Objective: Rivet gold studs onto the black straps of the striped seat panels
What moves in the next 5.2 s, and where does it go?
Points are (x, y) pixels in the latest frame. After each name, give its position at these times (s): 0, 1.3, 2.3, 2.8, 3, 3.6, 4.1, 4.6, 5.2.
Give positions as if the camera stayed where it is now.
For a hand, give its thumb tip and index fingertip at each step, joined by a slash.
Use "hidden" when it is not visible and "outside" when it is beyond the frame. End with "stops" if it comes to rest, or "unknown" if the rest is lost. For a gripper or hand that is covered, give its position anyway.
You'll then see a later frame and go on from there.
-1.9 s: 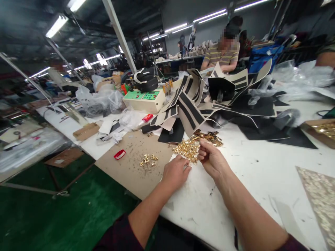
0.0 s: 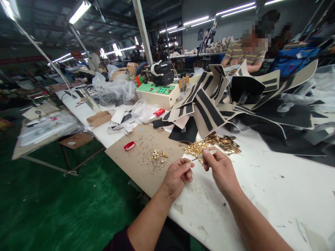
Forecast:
small white-handled screwdriver: (207, 153) (221, 147) (224, 146) (224, 146) (224, 146) (221, 147) (208, 155) stops
gold ring fitting: (191, 162) (162, 155) hidden hidden hidden hidden hidden hidden hidden
gold ring fitting: hidden hidden hidden hidden hidden (208, 167) (193, 164) stops
left hand: (192, 164)/(189, 163) (165, 154)/(162, 153) (209, 169)/(209, 164) (206, 168)/(209, 170) (204, 167)/(206, 170) (208, 170)/(210, 170) (197, 165)/(193, 164) stops
right hand: (204, 149)/(203, 158) (223, 141)/(220, 146) (226, 140)/(223, 146) (226, 140)/(223, 146) (226, 140)/(222, 145) (223, 141)/(219, 144) (204, 151)/(204, 157) (203, 152)/(203, 158) (201, 153)/(203, 158)

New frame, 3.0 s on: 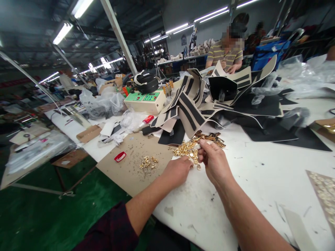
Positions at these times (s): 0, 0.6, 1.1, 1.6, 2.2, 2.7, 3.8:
small white-handled screwdriver: (200, 146) (199, 146) (188, 156) (187, 156) (187, 157) (199, 147) (191, 154)
gold ring fitting: hidden (194, 167) (178, 166) (179, 166) (180, 166) (157, 161) hidden
left hand: (190, 167)/(194, 170) (194, 170)/(196, 170) (181, 167)/(179, 166) (182, 167)/(181, 167) (182, 167)/(181, 167) (158, 163)/(158, 161) (179, 167)/(182, 162)
right hand: (200, 140)/(200, 144) (198, 141)/(198, 144) (183, 153)/(186, 159) (182, 154)/(186, 159) (181, 155)/(185, 160) (198, 142)/(199, 148) (186, 150)/(189, 159)

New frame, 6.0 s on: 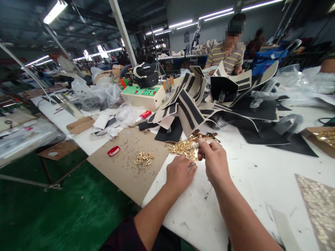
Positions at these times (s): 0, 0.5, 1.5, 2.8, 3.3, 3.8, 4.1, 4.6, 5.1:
small white-handled screwdriver: (201, 144) (199, 144) (186, 155) (202, 143) (200, 145) (188, 151) (186, 153) stops
gold ring fitting: hidden (194, 164) (179, 166) hidden hidden hidden hidden hidden hidden
left hand: (195, 167)/(193, 165) (194, 166)/(193, 166) (178, 169)/(177, 169) (189, 156)/(191, 154) (184, 165)/(186, 164) (178, 166)/(177, 162) (178, 169)/(176, 159) (178, 169)/(176, 156) (178, 168)/(175, 155)
right hand: (199, 138)/(198, 144) (198, 139)/(197, 145) (180, 153)/(184, 159) (201, 137)/(200, 144) (198, 140)/(197, 147) (183, 148)/(186, 155) (181, 151)/(185, 157) stops

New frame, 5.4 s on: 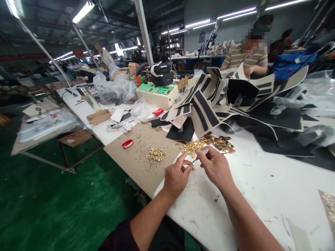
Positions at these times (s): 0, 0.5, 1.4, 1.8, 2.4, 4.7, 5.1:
small white-handled screwdriver: (203, 153) (212, 150) (218, 145) (216, 146) (209, 148) (127, 141) (128, 138)
gold ring fitting: (191, 164) (157, 153) hidden hidden hidden hidden hidden
left hand: (190, 167)/(188, 153) (159, 156)/(159, 147) (209, 169)/(209, 166) (198, 159)/(198, 157) (193, 156)/(191, 156) unknown
right hand: (197, 149)/(200, 157) (209, 142)/(210, 152) (220, 137)/(218, 144) (216, 139)/(214, 145) (203, 144)/(202, 149) (123, 139)/(129, 144) unknown

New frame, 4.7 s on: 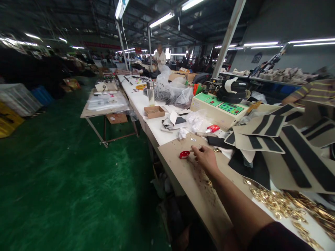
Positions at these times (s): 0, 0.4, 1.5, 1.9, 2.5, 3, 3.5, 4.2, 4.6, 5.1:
small white-handled screwdriver: (194, 150) (203, 149) (243, 147) outside outside outside outside outside outside outside
gold ring fitting: (286, 233) (286, 233) (286, 233) (286, 233) (285, 230) (311, 233) (317, 239) (316, 239) (267, 203) hidden

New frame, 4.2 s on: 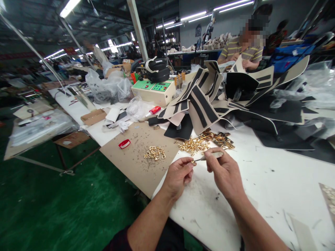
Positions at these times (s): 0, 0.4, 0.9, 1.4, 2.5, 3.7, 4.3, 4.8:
small white-handled screwdriver: (211, 155) (224, 151) (239, 145) (240, 145) (215, 154) (237, 147) (240, 145) (232, 148)
gold ring fitting: (194, 163) (175, 155) hidden hidden hidden hidden hidden hidden
gold ring fitting: hidden hidden hidden (206, 155) (198, 162) (155, 149) hidden hidden
gold ring fitting: hidden hidden hidden hidden hidden hidden (213, 157) (205, 166)
left hand: (196, 165)/(192, 161) (176, 156)/(175, 154) (188, 157)/(191, 153) (206, 157)/(206, 158) (201, 162)/(197, 160) (156, 150)/(156, 148) (210, 161)/(213, 159) (206, 163)/(206, 167)
right hand: (207, 152)/(206, 158) (221, 146)/(219, 152) (237, 139)/(234, 146) (236, 138)/(232, 145) (208, 150)/(208, 155) (234, 142)/(229, 148) (239, 139)/(234, 145) (231, 142)/(227, 150)

